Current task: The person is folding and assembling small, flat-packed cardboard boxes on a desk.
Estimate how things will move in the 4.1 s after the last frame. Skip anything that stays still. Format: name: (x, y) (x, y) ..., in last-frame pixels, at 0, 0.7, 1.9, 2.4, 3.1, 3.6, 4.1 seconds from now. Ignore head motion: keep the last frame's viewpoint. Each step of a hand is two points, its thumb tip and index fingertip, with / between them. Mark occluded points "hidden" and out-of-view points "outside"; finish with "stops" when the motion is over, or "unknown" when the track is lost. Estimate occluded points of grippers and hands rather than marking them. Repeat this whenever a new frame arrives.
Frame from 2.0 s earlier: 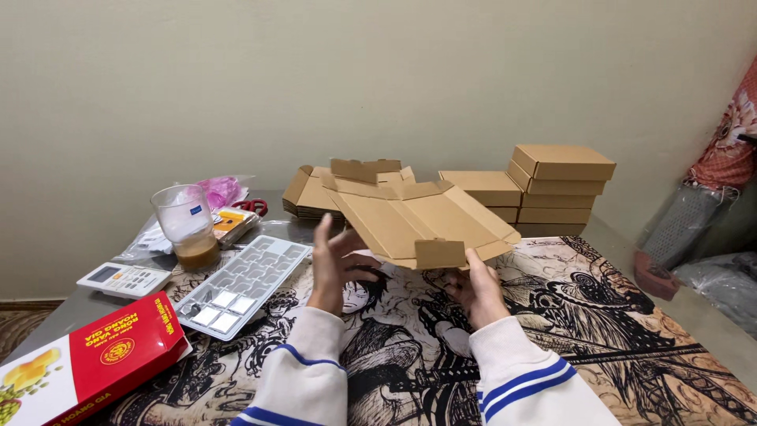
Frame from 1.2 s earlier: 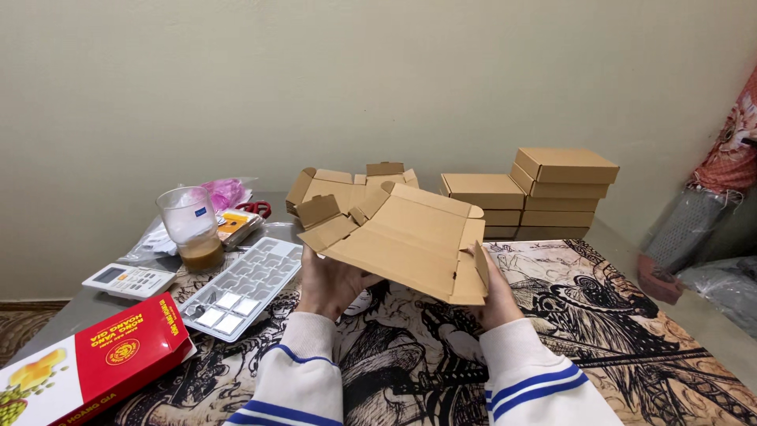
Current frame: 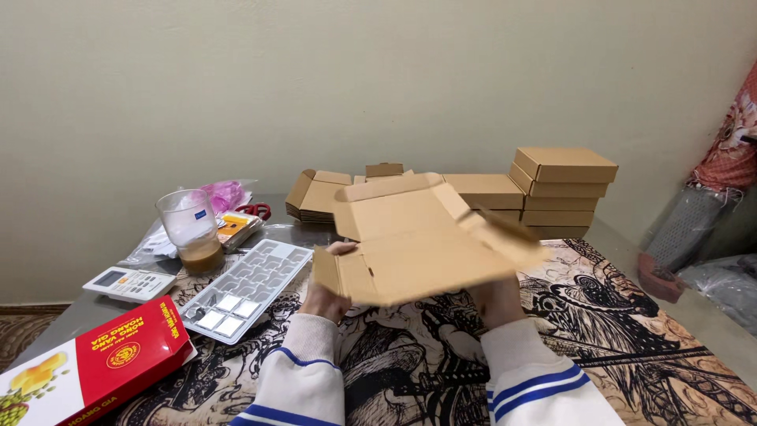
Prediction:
unfolded brown cardboard box blank: (420, 240) (356, 217) (367, 215) (385, 229) (393, 237) stops
left hand: (351, 243)/(361, 239) (367, 257)/(352, 254) (372, 266)/(358, 250) (371, 269)/(353, 251) (367, 269)/(347, 255) stops
right hand: (498, 240)/(470, 240) (448, 255)/(446, 230) (464, 239)/(454, 247) (468, 251)/(485, 235) (483, 257)/(499, 237) (488, 244)/(494, 242) (488, 246)/(494, 249)

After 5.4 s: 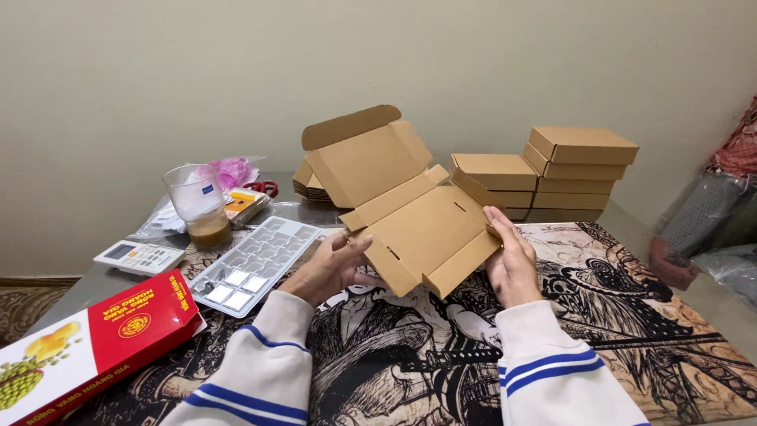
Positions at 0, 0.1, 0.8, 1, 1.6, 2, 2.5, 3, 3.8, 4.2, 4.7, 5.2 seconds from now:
unfolded brown cardboard box blank: (396, 201) (396, 203) (373, 200) (369, 197) (338, 189) (346, 188) (371, 199) (380, 205) (387, 209) stops
left hand: (373, 236)/(380, 227) (375, 236)/(380, 231) (352, 251)/(343, 236) (340, 239)/(313, 210) (310, 220)/(282, 202) (325, 216)/(299, 203) (326, 221)/(315, 198) (320, 223)/(325, 191) (320, 232)/(336, 193) (329, 235)/(343, 195) (319, 229)/(333, 209) (318, 230)/(334, 209)
right hand: (494, 221)/(496, 210) (497, 220)/(500, 207) (459, 229)/(466, 207) (443, 236)/(446, 215) (406, 258)/(403, 243) (421, 241)/(417, 234) (457, 228)/(467, 224) (452, 226)/(452, 224) (443, 244)/(455, 230) (446, 245)/(455, 227) (437, 238)/(443, 229) (459, 233)/(463, 223)

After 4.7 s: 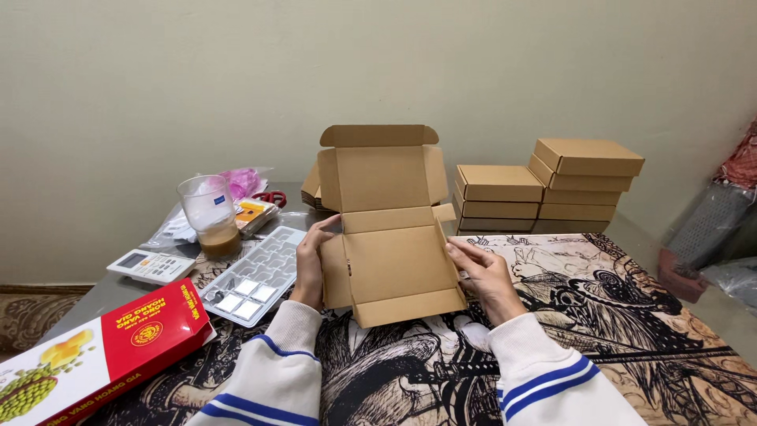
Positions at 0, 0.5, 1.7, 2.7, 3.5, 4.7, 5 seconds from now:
unfolded brown cardboard box blank: (388, 222) (393, 222) (417, 228) (428, 255) (430, 267) (429, 279) (427, 279)
left hand: (328, 238)/(341, 218) (327, 239)/(342, 218) (324, 242)/(351, 220) (335, 244)/(366, 225) (374, 256)/(367, 250) (370, 266)/(371, 249) (363, 269)/(370, 249)
right hand: (444, 247)/(449, 238) (466, 243)/(470, 233) (542, 221)/(496, 216) (490, 249)/(476, 249) (477, 253)/(460, 251) (476, 239)/(469, 245) (478, 243)/(472, 249)

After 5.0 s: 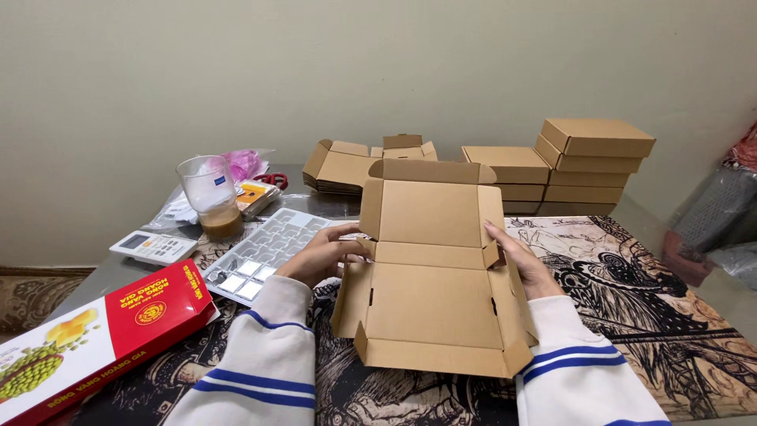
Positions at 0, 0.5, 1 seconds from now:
unfolded brown cardboard box blank: (429, 260) (415, 280) (413, 268)
left hand: (365, 250)/(372, 230) (367, 253)/(370, 248) (364, 247)/(367, 245)
right hand: (482, 224)/(475, 231) (487, 237)/(486, 228) (474, 334)/(461, 338)

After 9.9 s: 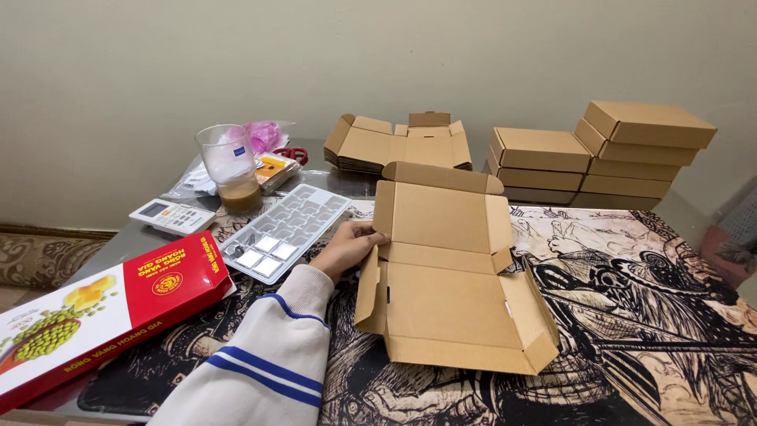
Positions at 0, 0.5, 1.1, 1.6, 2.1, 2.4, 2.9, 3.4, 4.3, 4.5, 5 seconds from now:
unfolded brown cardboard box blank: (442, 263) (443, 264) (442, 263) (444, 255) (448, 263) (451, 275) (446, 284) (444, 284) (451, 292) (450, 293) (446, 299)
left hand: (388, 238)/(393, 233) (387, 239)/(394, 233) (386, 237)/(393, 232) (386, 232)/(393, 226) (390, 237)/(396, 228) (387, 208)/(389, 219) (401, 219)/(396, 237) (399, 222)/(398, 232) (379, 218)/(384, 223) (374, 217)/(379, 196) (375, 224)/(391, 200)

